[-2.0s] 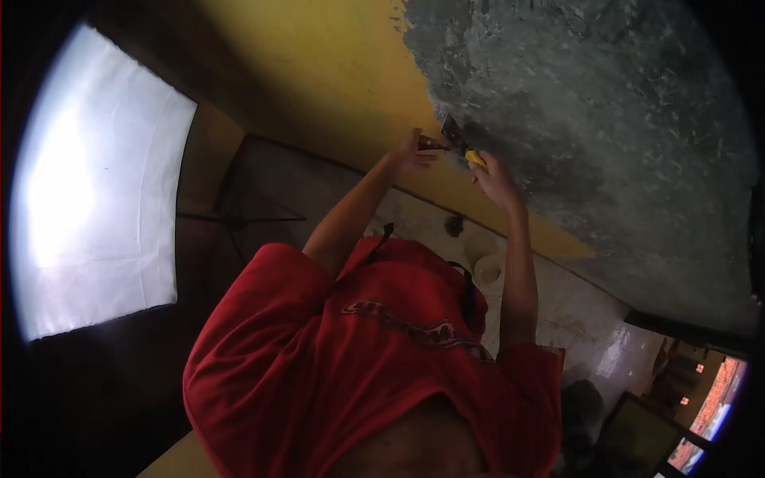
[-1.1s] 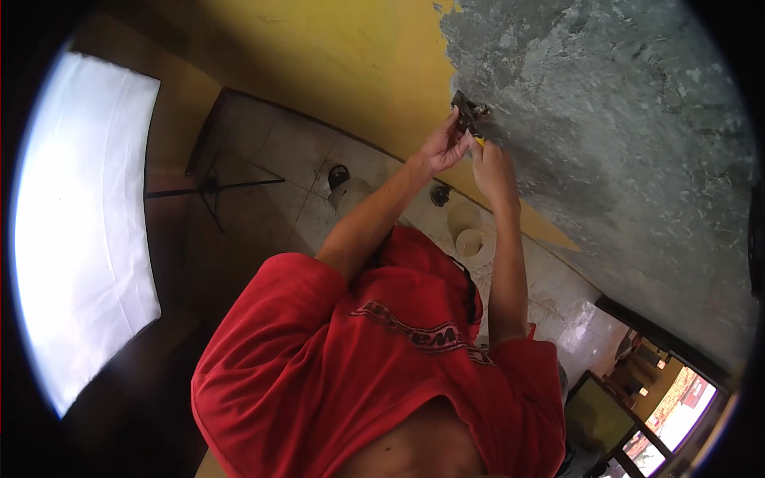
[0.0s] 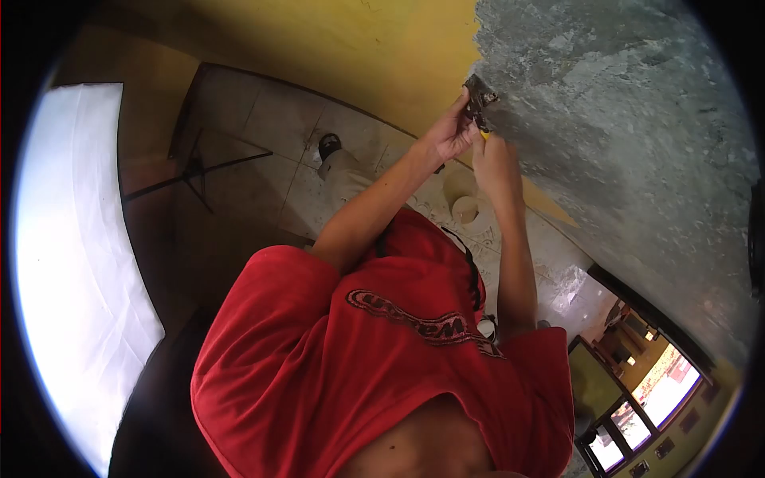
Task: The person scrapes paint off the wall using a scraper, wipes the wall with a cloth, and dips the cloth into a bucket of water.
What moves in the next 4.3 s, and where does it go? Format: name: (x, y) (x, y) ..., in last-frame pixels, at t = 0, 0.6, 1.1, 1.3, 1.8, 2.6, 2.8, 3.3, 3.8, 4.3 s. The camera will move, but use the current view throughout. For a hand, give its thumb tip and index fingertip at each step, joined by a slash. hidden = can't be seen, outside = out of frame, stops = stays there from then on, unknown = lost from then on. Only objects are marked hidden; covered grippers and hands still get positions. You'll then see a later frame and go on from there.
yellow-handled scraper: (482, 124) (476, 125) (483, 125) (475, 127) (466, 125) (473, 127) (477, 127) (472, 126) (483, 127) (479, 125)
left hand: (464, 90)/(486, 96) (459, 88)/(478, 96) (463, 91)/(481, 101) (458, 85)/(472, 97) (452, 81)/(463, 90) (456, 87)/(470, 98) (461, 88)/(477, 97) (454, 83)/(469, 91) (458, 84)/(480, 91) (459, 82)/(470, 89)
right hand: (474, 129)/(482, 139) (469, 125)/(475, 131) (477, 130)/(485, 145) (467, 126)/(471, 140) (455, 125)/(459, 144) (460, 122)/(464, 131) (468, 122)/(474, 136) (462, 123)/(465, 144) (472, 120)/(480, 122) (466, 122)/(473, 148)

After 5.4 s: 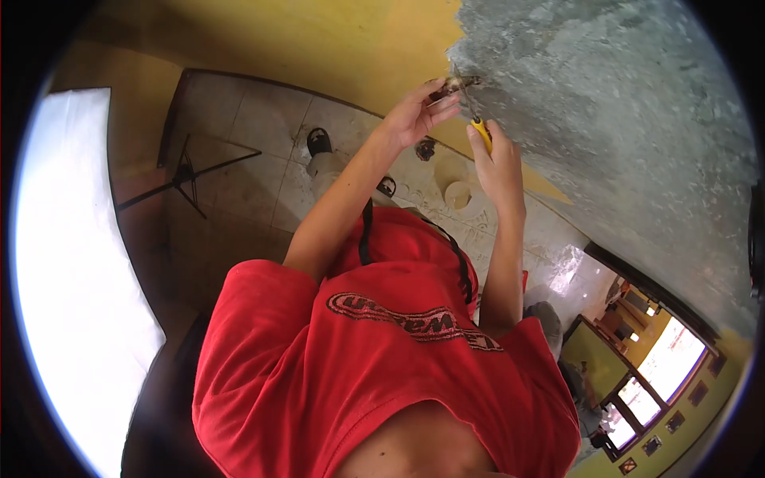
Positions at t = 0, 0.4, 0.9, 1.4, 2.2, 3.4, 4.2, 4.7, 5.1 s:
yellow-handled scraper: (475, 117) (485, 113) (462, 242) (449, 238) (479, 147) (466, 118) (466, 111) (461, 110) (459, 108)
small worn brown scraper: (452, 86) (364, 123) (455, 109) (483, 126) (438, 137) (466, 99) (464, 94) (460, 93) (457, 92)
left hand: (438, 81)/(447, 84) (346, 128)/(357, 126) (428, 104)/(443, 105) (461, 114)/(476, 119) (429, 129)/(431, 128) (450, 86)/(470, 96) (448, 81)/(465, 91) (444, 82)/(464, 92) (437, 80)/(460, 88)
right hand: (475, 126)/(481, 133) (484, 124)/(488, 129) (455, 226)/(450, 234) (443, 239)/(439, 244) (478, 159)/(480, 158) (459, 121)/(469, 132) (458, 114)/(468, 126) stops

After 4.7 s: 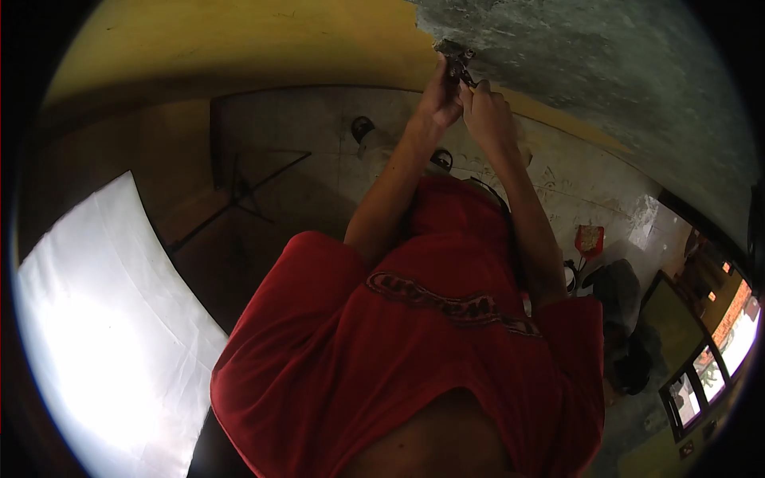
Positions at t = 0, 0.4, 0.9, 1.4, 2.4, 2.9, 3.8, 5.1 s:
yellow-handled scraper: (467, 80) (465, 79) (466, 84) (462, 76) (456, 78) (459, 75) (455, 74) (463, 97)
small worn brown scraper: (460, 61) (458, 60) (461, 65) (459, 59) (451, 65) (460, 58) (458, 55) (444, 83)
left hand: (438, 55)/(465, 59) (431, 54)/(460, 56) (440, 64)/(465, 67) (432, 54)/(458, 56) (429, 51)/(460, 51) (434, 52)/(463, 52) (431, 51)/(456, 55) (430, 70)/(449, 71)
right hand: (463, 87)/(481, 96) (460, 87)/(478, 96) (463, 93)/(476, 93) (456, 83)/(473, 93) (455, 79)/(468, 92) (454, 79)/(464, 94) (447, 78)/(462, 96) (451, 95)/(464, 100)

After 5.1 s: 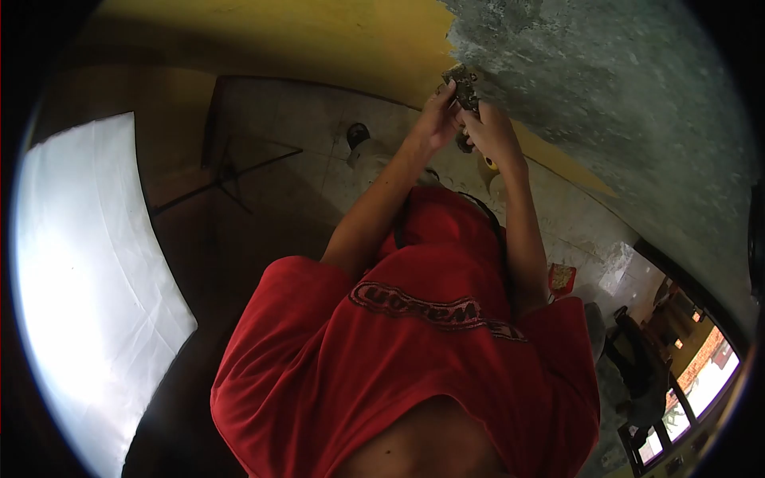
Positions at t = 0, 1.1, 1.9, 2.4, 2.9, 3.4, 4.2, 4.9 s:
yellow-handled scraper: (472, 111) (481, 101) (477, 97) (452, 83) (479, 99) (473, 95) (463, 94) (466, 96)
small worn brown scraper: (457, 96) (483, 69) (476, 66) (449, 61) (479, 70) (474, 66) stops
left hand: (447, 81)/(463, 86) (462, 72)/(473, 73) (452, 64)/(464, 67) (426, 59)/(437, 61) (455, 67)/(469, 70) (450, 65)/(460, 68) stops
right hand: (462, 107)/(471, 115) (480, 113)/(478, 131) (476, 101)/(478, 127) (449, 84)/(458, 108) (478, 100)/(480, 128) (472, 95)/(476, 125) (461, 94)/(465, 127) (466, 97)/(465, 129)

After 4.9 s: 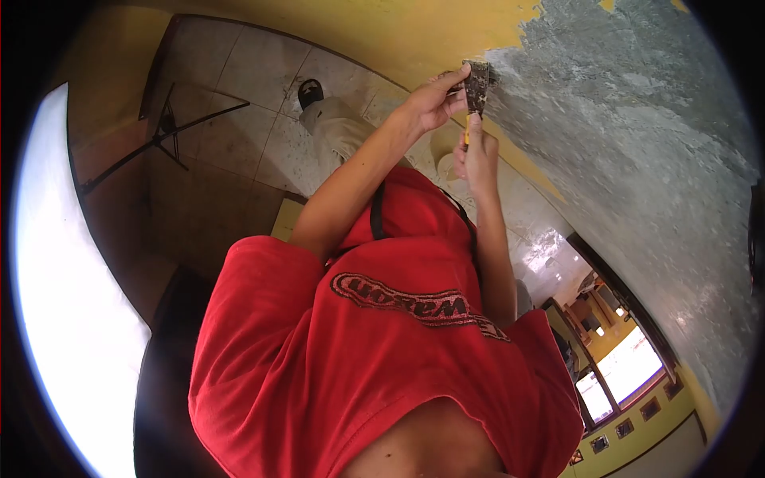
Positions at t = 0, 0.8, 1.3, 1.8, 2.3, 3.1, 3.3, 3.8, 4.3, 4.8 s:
yellow-handled scraper: (476, 111) (475, 110) (476, 108) (474, 100) (479, 107) (474, 108) (474, 107) (470, 105) (463, 100) (480, 107)
small worn brown scraper: (490, 78) (460, 83) (460, 86) (480, 67) (490, 77) (488, 77) (487, 77) (486, 75) (449, 83) (491, 85)
right hand: (478, 115)/(464, 145) (480, 111)/(467, 144) (479, 111)/(467, 145) (477, 104)/(474, 139) (483, 111)/(473, 146) (478, 111)/(468, 143) (478, 110)/(470, 143) (477, 105)/(462, 139) (470, 101)/(454, 134) (483, 111)/(476, 147)

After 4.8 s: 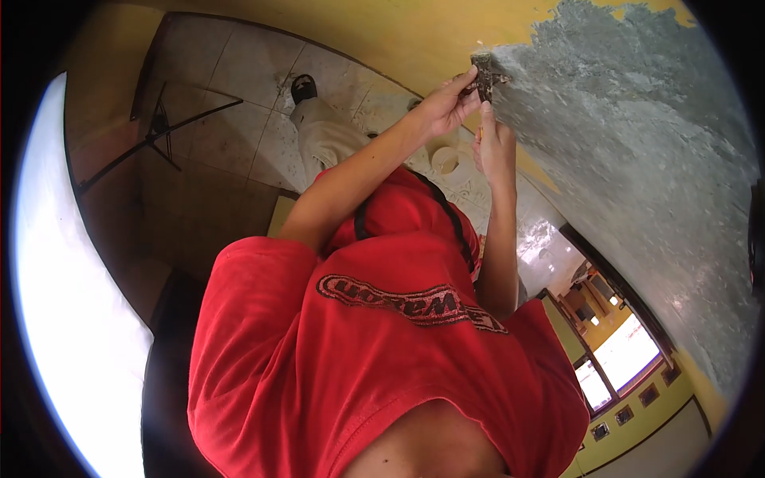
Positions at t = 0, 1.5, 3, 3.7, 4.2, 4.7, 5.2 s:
yellow-handled scraper: (485, 99) (487, 99) (481, 97) (470, 96) (451, 94) (451, 97) (470, 149)
small worn brown scraper: (495, 79) (500, 77) (465, 86) (457, 82) (443, 72) (354, 104) (306, 144)
left hand: (469, 68)/(480, 77) (473, 64)/(481, 73) (465, 67)/(475, 76) (461, 64)/(471, 72) (448, 55)/(455, 63) (335, 106)/(346, 106) (294, 142)/(301, 137)
right hand: (489, 103)/(482, 138) (496, 102)/(478, 137) (489, 98)/(473, 132) (477, 96)/(465, 131) (468, 97)/(440, 124) (444, 118)/(458, 114) (466, 154)/(482, 148)

